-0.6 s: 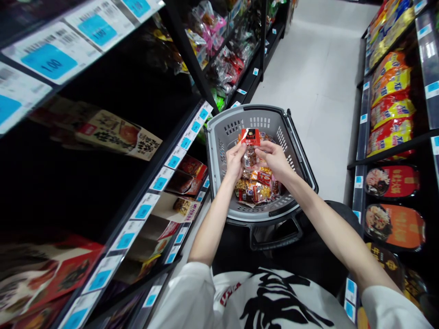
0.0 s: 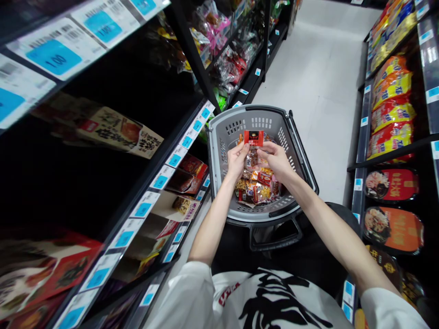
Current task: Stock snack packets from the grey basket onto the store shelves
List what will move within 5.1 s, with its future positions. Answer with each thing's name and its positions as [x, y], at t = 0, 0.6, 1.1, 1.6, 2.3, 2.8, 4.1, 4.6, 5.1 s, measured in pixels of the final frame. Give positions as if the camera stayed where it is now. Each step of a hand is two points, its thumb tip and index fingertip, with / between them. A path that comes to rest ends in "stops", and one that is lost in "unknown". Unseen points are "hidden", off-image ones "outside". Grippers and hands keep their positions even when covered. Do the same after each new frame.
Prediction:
small red-topped packet of brown snack: [253, 148] [253, 147] [254, 147] [260, 141] [255, 144] [256, 140] [261, 147] [266, 148] [259, 146]
left hand: [249, 144]/[253, 141] [249, 144]/[253, 139] [250, 144]/[253, 139] [255, 147]/[254, 141] [254, 147]/[250, 145] [256, 147]/[249, 138] [259, 151]/[256, 149] [262, 152]/[259, 150] [264, 154]/[259, 144]
right hand: [256, 151]/[256, 146] [256, 152]/[256, 147] [256, 152]/[256, 147] [262, 146]/[262, 141] [259, 148]/[257, 141] [261, 145]/[259, 139] [264, 144]/[265, 145] [267, 143]/[268, 142] [258, 150]/[262, 141]

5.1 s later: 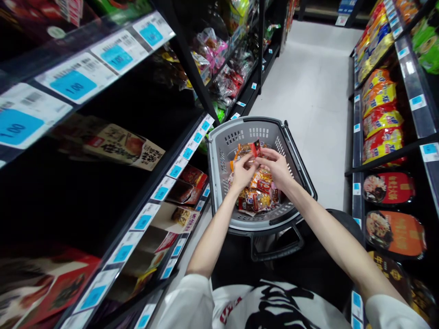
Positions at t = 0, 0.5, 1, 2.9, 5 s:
small red-topped packet of brown snack: [257, 155] [257, 154] [258, 154] [243, 159] hidden
left hand: [262, 162]/[257, 153] [258, 160]/[254, 154] [256, 158]/[253, 154] [241, 164]/[240, 161] unknown
right hand: [256, 159]/[260, 151] [259, 157]/[261, 153] [259, 157]/[262, 154] [246, 162]/[248, 141] [245, 233]/[234, 219]

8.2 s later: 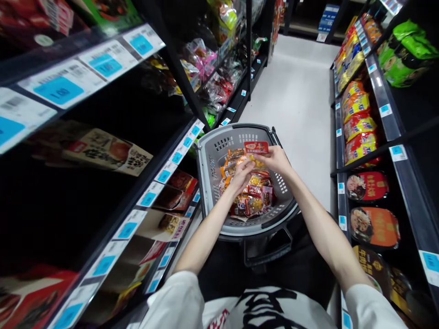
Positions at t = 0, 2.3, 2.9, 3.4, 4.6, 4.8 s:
left hand: [255, 162]/[255, 162] [253, 160]/[250, 164] [253, 161]/[250, 163] [248, 158]/[245, 155] [251, 156]/[243, 148] [249, 158]/[238, 147]

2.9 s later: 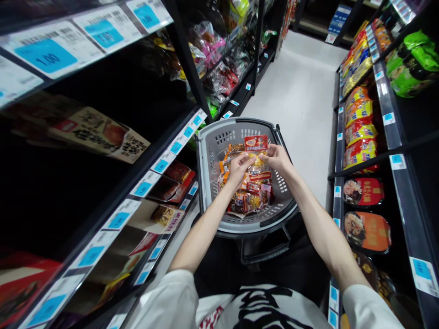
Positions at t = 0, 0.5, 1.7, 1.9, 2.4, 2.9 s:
red and clear packet of yellow snack: [257, 154] [253, 149] [255, 150] [253, 152] [246, 158] [221, 198]
left hand: [257, 158]/[253, 160] [251, 154]/[248, 151] [255, 152]/[246, 143] [253, 154]/[242, 142] [242, 164]/[243, 156] [216, 208]/[221, 196]
right hand: [252, 156]/[260, 152] [255, 148]/[259, 148] [251, 153]/[257, 150] [252, 154]/[255, 151] [252, 159]/[258, 152] [226, 199]/[223, 201]

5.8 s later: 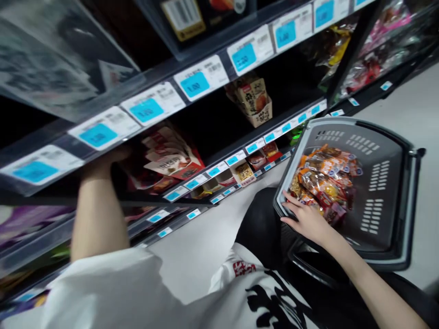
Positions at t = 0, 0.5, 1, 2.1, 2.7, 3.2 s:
red and clear packet of yellow snack: hidden hidden hidden [331, 193] [329, 170] [318, 171]
right hand: [285, 217]/[283, 206] [281, 220]/[280, 208] [279, 219]/[280, 208] [296, 215]/[299, 211] [301, 204]/[303, 199] [342, 175]/[325, 175]

